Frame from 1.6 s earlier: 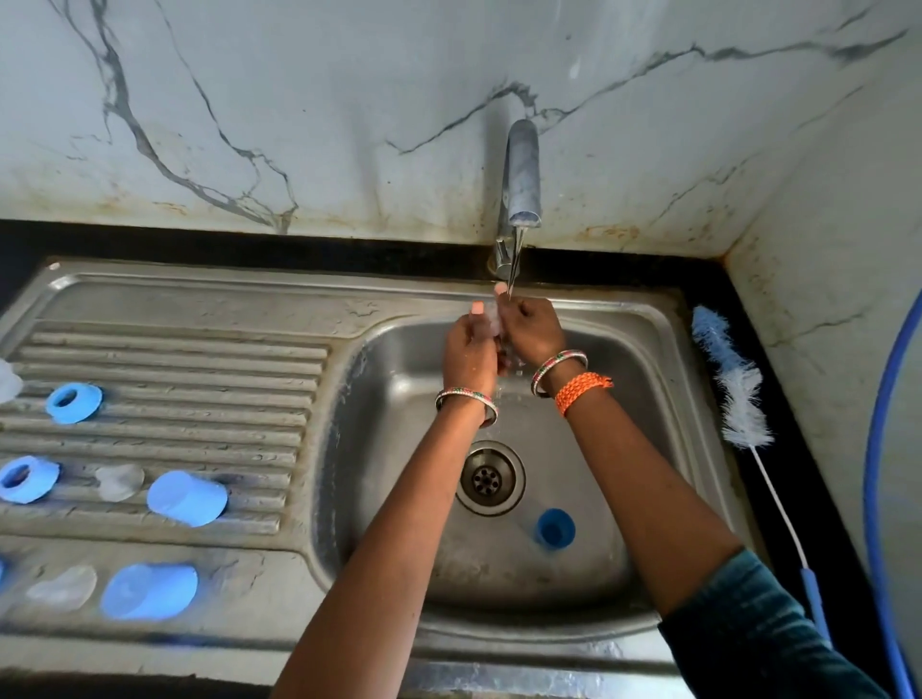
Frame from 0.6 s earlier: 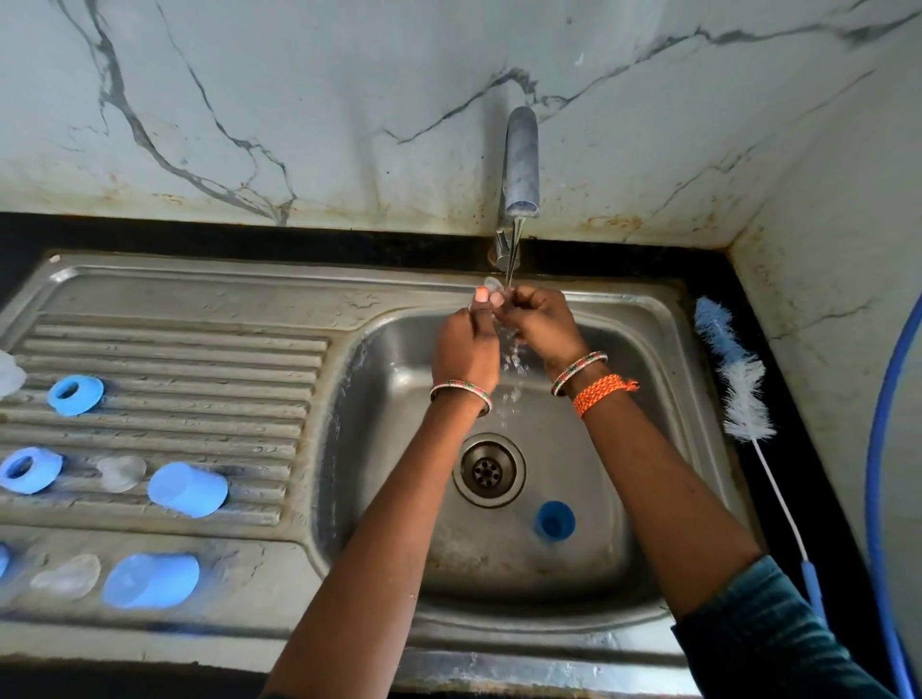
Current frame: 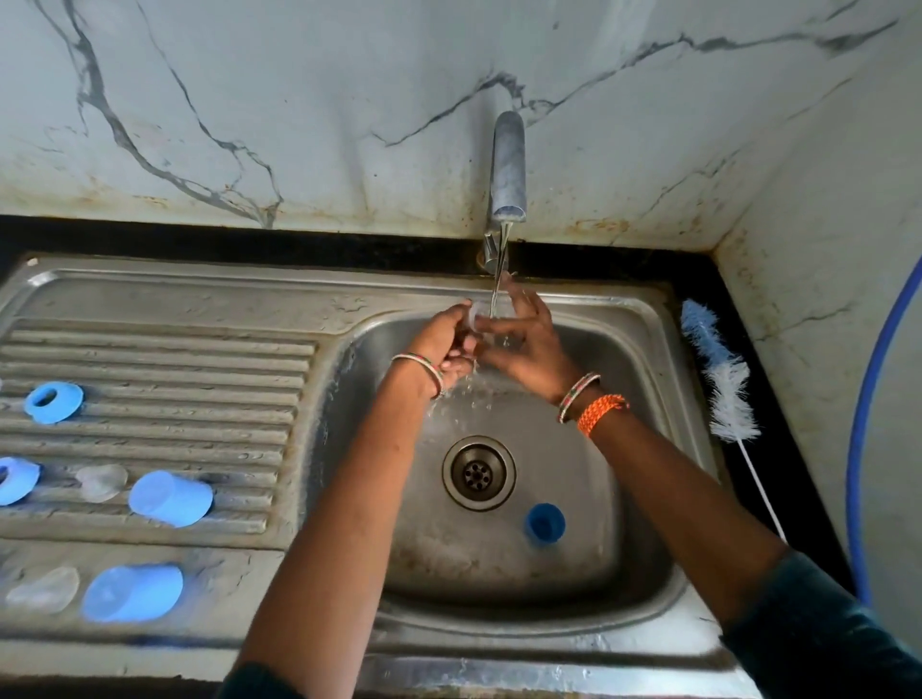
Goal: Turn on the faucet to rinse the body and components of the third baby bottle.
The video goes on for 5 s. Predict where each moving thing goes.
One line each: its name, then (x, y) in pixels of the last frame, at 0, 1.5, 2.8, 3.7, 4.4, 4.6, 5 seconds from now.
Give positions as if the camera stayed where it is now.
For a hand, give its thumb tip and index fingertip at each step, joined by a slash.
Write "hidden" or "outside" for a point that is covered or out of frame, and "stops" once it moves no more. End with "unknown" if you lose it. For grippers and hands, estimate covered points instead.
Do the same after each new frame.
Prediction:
clear silicone bottle nipple: (484, 314) (480, 328) (476, 363) (479, 352) (451, 351) (404, 353) (158, 398)
left hand: (470, 306)/(476, 325) (461, 359)/(473, 369) (442, 378)/(465, 376) (435, 375)/(458, 375) (401, 369)/(422, 370) (339, 363)/(346, 372) (45, 394)/(78, 377)
right hand: (464, 348)/(466, 326) (476, 336)/(481, 325) (473, 366)/(477, 352) (473, 357)/(479, 348) (445, 355)/(449, 354) (370, 367)/(390, 353) (144, 414)/(150, 382)

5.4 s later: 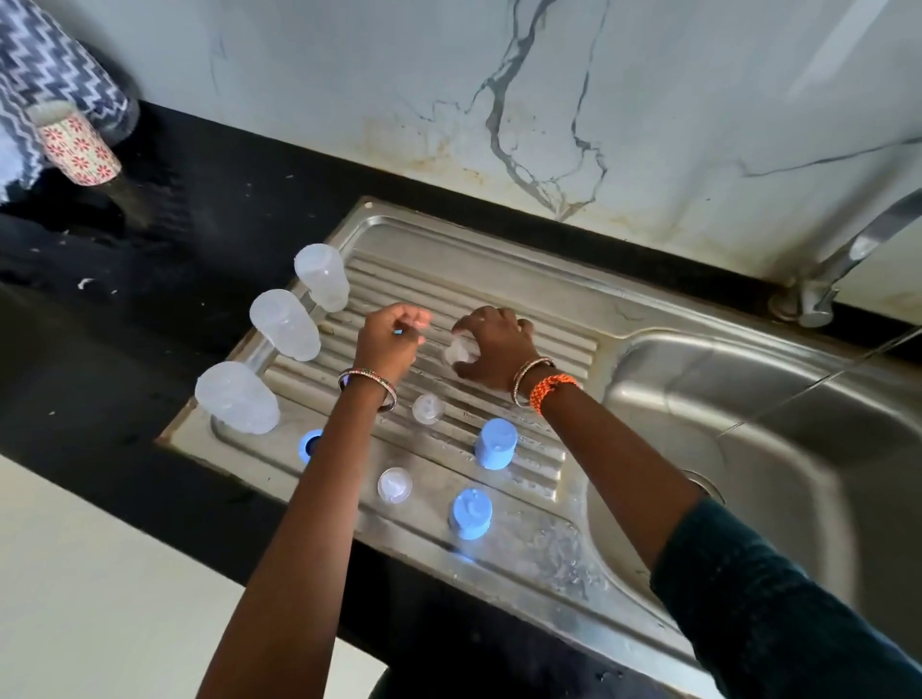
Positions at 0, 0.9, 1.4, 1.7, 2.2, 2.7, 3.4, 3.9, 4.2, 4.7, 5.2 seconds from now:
dark blue domed bottle cap: hidden (748, 571) (782, 448) (767, 382) (809, 371) (798, 365) (799, 351) (796, 352) (805, 354) (774, 370) (772, 370)
left hand: (411, 328)/(430, 322) (732, 537)/(749, 532) (767, 428)/(784, 428) (761, 372)/(789, 380) (808, 358)/(845, 357) (803, 353)/(827, 356) (810, 368)/(851, 373) (810, 350)/(849, 364) (829, 368)/(860, 366) (789, 351)/(819, 362) (785, 346)/(806, 375)
right hand: (456, 363)/(456, 330) (763, 593)/(764, 563) (788, 427)/(801, 424) (770, 371)/(789, 366) (845, 337)/(837, 347) (845, 341)/(812, 366) (857, 337)/(830, 359) (870, 342)/(840, 340) (848, 324)/(836, 323) (815, 325)/(799, 345) (827, 426)/(787, 376)

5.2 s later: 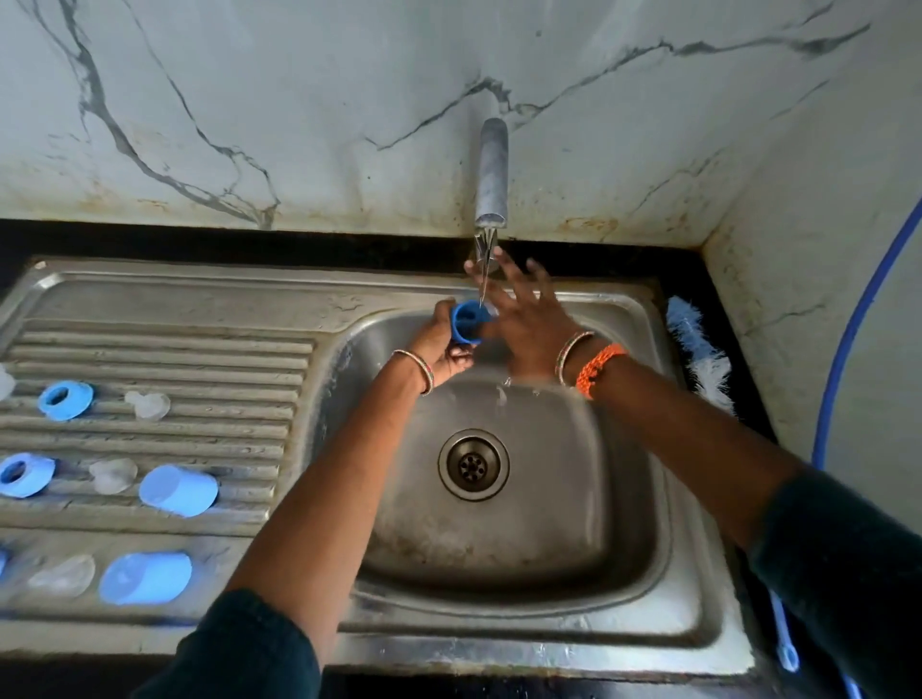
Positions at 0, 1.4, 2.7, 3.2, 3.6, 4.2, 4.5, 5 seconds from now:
dark blue domed bottle cap: (470, 321) (462, 308) (479, 310) (473, 325) (477, 321) (477, 323) (470, 333) (479, 338)
left hand: (455, 299)/(472, 321) (486, 318)/(470, 295) (449, 301)/(465, 308) (460, 322)/(478, 328) (437, 332)/(463, 339) (436, 349)/(450, 344) (435, 354)/(448, 352) (459, 323)/(473, 338)
right hand: (503, 360)/(462, 326) (452, 287)/(453, 309) (495, 294)/(451, 313) (460, 335)/(468, 326) (469, 342)/(484, 299) (464, 344)/(484, 308) (455, 349)/(474, 319) (496, 322)/(457, 346)

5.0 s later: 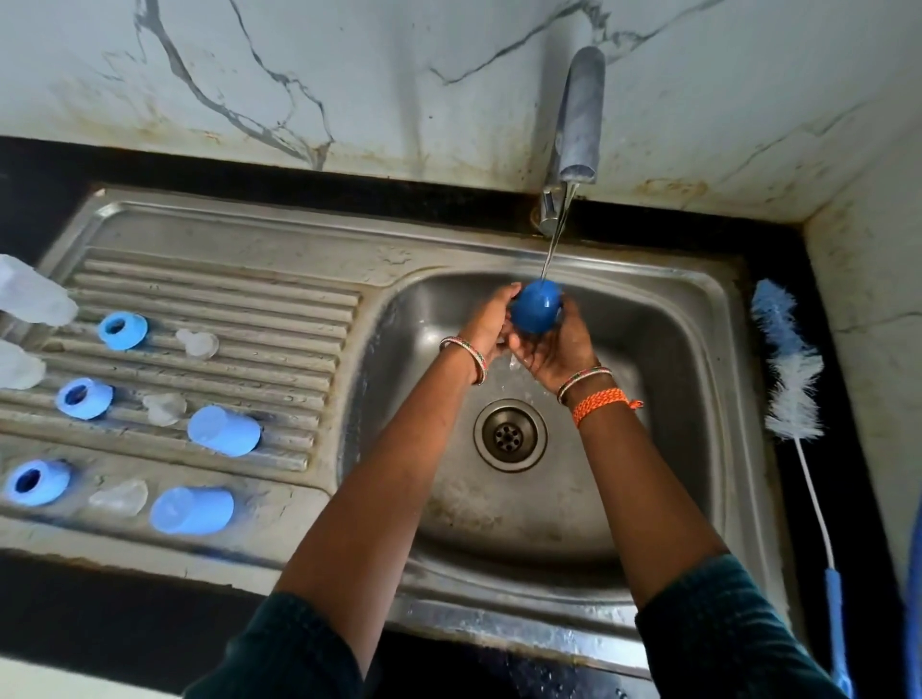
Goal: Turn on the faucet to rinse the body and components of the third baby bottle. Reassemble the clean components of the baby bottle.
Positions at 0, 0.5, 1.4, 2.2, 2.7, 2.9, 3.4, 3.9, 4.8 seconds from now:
dark blue domed bottle cap: (534, 307) (529, 322) (518, 326) (258, 353) stops
left hand: (515, 288)/(528, 306) (479, 328)/(497, 324) (455, 324)/(474, 321) (184, 310)/(212, 305) (442, 332)/(441, 330) (507, 358)/(508, 348) (523, 323)/(526, 319) (536, 364)/(537, 355) (374, 377)/(397, 345)
right hand: (555, 292)/(511, 314) (507, 338)/(535, 308) (507, 341)/(522, 310) (248, 373)/(258, 324) (525, 339)/(524, 343) (547, 242)/(574, 247) (536, 190)/(553, 212) (546, 328)/(555, 286) (420, 372)/(446, 348)

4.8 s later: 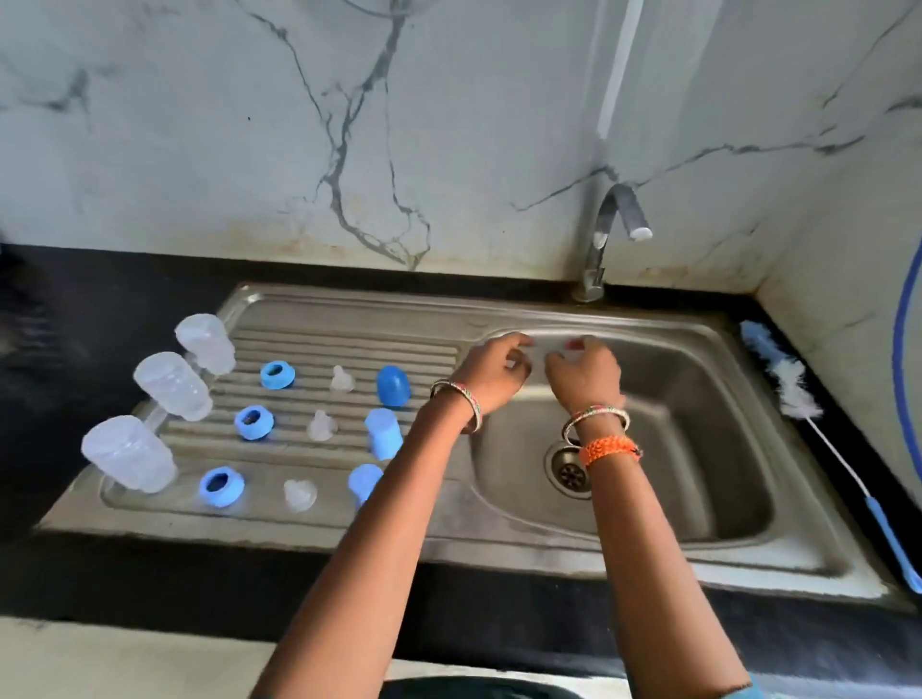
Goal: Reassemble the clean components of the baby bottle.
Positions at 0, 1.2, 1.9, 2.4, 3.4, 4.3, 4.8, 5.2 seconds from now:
translucent baby bottle body: (130, 454) (257, 334) (566, 364) (569, 412) (431, 480) stops
blue bottle screw ring: (220, 486) (220, 486) (220, 486) (220, 486) (220, 486) (211, 489) (426, 264) (554, 336)
left hand: (519, 365)/(529, 347) (172, 351)/(188, 356) (454, 355)/(471, 357) (458, 384)/(475, 376) (344, 408)/(371, 401) (157, 400)/(189, 396) (359, 327)/(374, 326) (448, 348)/(465, 354)
right hand: (557, 353)/(566, 344) (202, 294)/(244, 302) (564, 355)/(579, 381) (556, 380)/(616, 386) (388, 514)/(452, 451) (210, 492)/(212, 468) (416, 259)/(419, 265) (523, 345)/(526, 362)

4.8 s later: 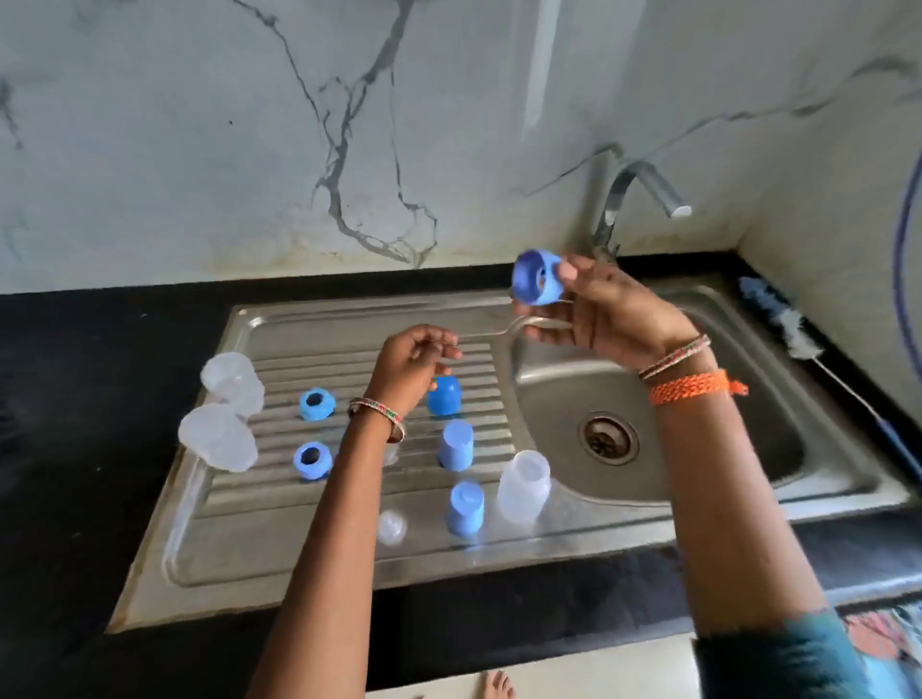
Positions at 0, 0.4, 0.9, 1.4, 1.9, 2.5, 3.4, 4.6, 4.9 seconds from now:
blue bottle screw ring: (537, 277) (621, 323) (592, 391) (477, 377) (344, 418) (483, 339) (523, 354) (494, 363) (492, 358)
clear silicone bottle nipple: (390, 527) (390, 527) (390, 527) (390, 527) (379, 527) (601, 292) (546, 317) (502, 367) (494, 357)
left hand: (431, 344)/(455, 342) (512, 349)/(527, 352) (511, 375)/(535, 375) (454, 378)/(478, 372) (326, 414)/(337, 417) (478, 327)/(491, 333) (508, 339)/(526, 348) (473, 358)/(502, 366) (477, 384)/(494, 377)
right hand: (542, 275)/(521, 277) (598, 337)/(592, 351) (594, 378)/(598, 400) (483, 380)/(484, 360) (382, 526)/(370, 514) (588, 333)/(574, 319) (561, 323)/(559, 314) (484, 389)/(491, 363) (469, 376)/(514, 310)

